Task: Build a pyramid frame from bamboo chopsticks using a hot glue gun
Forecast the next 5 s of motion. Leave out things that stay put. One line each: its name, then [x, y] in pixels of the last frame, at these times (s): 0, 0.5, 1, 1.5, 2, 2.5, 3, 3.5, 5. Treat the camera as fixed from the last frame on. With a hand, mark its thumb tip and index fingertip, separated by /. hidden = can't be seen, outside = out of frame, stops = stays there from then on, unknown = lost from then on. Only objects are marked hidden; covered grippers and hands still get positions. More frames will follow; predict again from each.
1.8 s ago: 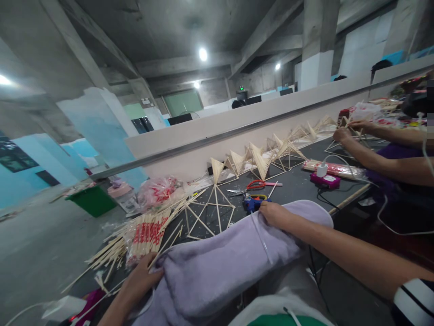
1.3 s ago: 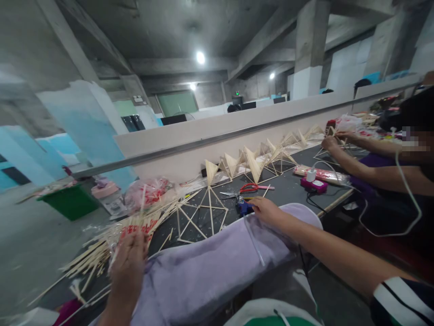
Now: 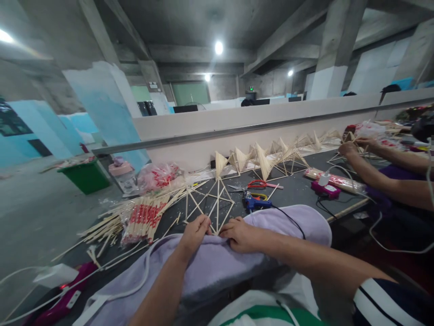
blue hot glue gun: [256, 204] [256, 204] [256, 204] [256, 204] [256, 204] [249, 202] [252, 197] [230, 207] [233, 220]
single bamboo chopstick: [201, 211] [199, 210] [197, 208] [199, 210] [198, 209] [193, 206] [196, 207] [193, 212] [191, 210]
left hand: [210, 220]/[211, 227] [201, 216]/[202, 222] [201, 216]/[201, 224] [205, 220]/[205, 229] [206, 221]/[208, 224] [200, 214]/[204, 214] [203, 216]/[204, 215] [201, 214]/[201, 216] [201, 213]/[200, 213]
right hand: [232, 243]/[220, 240] [231, 243]/[218, 234] [227, 230]/[222, 227] [223, 242]/[215, 235] [222, 234]/[215, 231] [259, 207]/[252, 197] [256, 204]/[252, 193] [230, 215]/[229, 213] [232, 226]/[237, 228]

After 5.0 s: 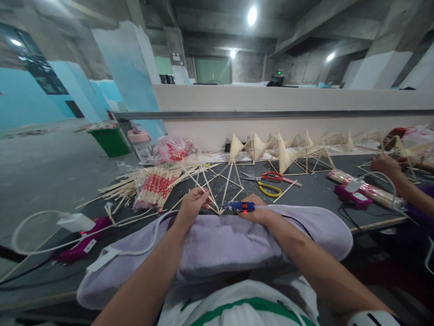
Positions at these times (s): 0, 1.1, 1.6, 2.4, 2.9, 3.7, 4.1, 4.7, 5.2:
blue hot glue gun: [242, 207] [244, 207] [244, 208] [244, 209] [244, 208] [251, 199] [251, 194] [251, 194] [246, 185]
right hand: [240, 212]/[245, 216] [242, 213]/[244, 213] [244, 214]/[248, 215] [244, 215]/[246, 214] [243, 215]/[247, 214] [249, 204]/[250, 204] [249, 200]/[253, 198] [249, 202]/[255, 193] [244, 189]/[243, 188]

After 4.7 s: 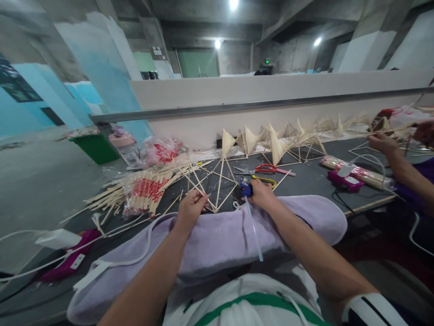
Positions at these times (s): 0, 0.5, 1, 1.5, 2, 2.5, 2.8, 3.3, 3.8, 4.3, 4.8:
blue hot glue gun: [245, 189] [238, 179] stops
single bamboo chopstick: [199, 192] [197, 189] [198, 186] [200, 186] [200, 184] stops
left hand: [210, 196]/[207, 197] [209, 195]/[207, 197] [209, 196]/[208, 195] [201, 192]/[197, 188] [192, 172]/[191, 167] [191, 164]/[194, 163] stops
right hand: [244, 198]/[249, 188] [237, 185]/[236, 184] [200, 184]/[201, 185] [202, 183]/[203, 186] stops

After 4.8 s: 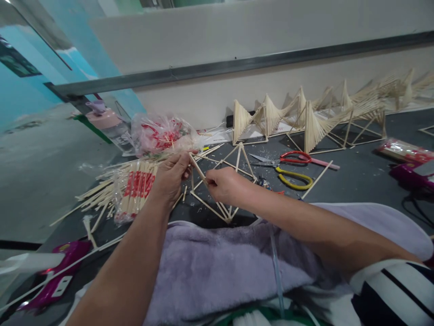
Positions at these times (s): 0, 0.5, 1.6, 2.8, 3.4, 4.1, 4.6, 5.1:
left hand: [191, 156]/[197, 153] [194, 157]/[197, 152] [222, 215]/[222, 215] [204, 196]/[205, 195] [193, 163]/[199, 155] [193, 163]/[198, 155] [193, 158]/[198, 153] [194, 157]/[199, 152]

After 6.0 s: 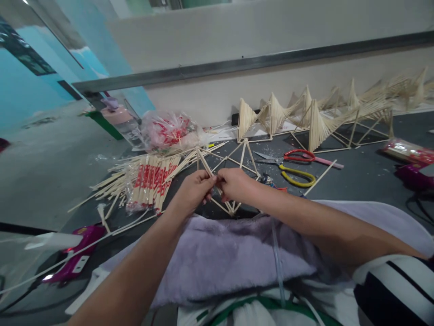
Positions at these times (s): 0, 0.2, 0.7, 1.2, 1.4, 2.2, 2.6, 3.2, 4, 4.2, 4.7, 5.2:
chopstick pyramid frame: [230, 168] [230, 168] [227, 174] stops
left hand: [219, 178]/[215, 184] [218, 179]/[216, 185] [228, 200]/[226, 200] [226, 203]/[227, 205] [226, 204]/[227, 203] [228, 203]/[228, 205] [229, 205]/[229, 206] [227, 206]/[229, 206] [230, 202]/[227, 205] [228, 195]/[225, 201] [231, 199]/[226, 204] [222, 185]/[224, 194]
right hand: [220, 185]/[217, 189] [221, 185]/[220, 189] [238, 201]/[234, 202] [241, 205]/[235, 207] [240, 205]/[235, 206] [235, 209]/[233, 206] stops

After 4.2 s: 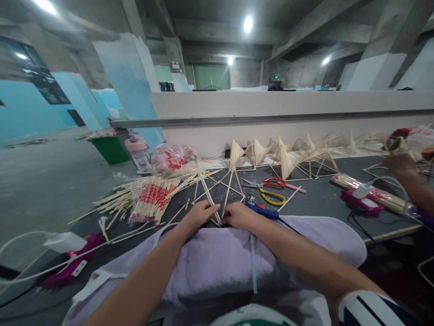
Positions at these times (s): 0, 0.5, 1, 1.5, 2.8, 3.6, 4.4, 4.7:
left hand: [220, 207]/[217, 214] [222, 210]/[217, 216] [216, 199]/[217, 207] [219, 207]/[218, 212] [219, 213]/[219, 216] [223, 215]/[221, 218] stops

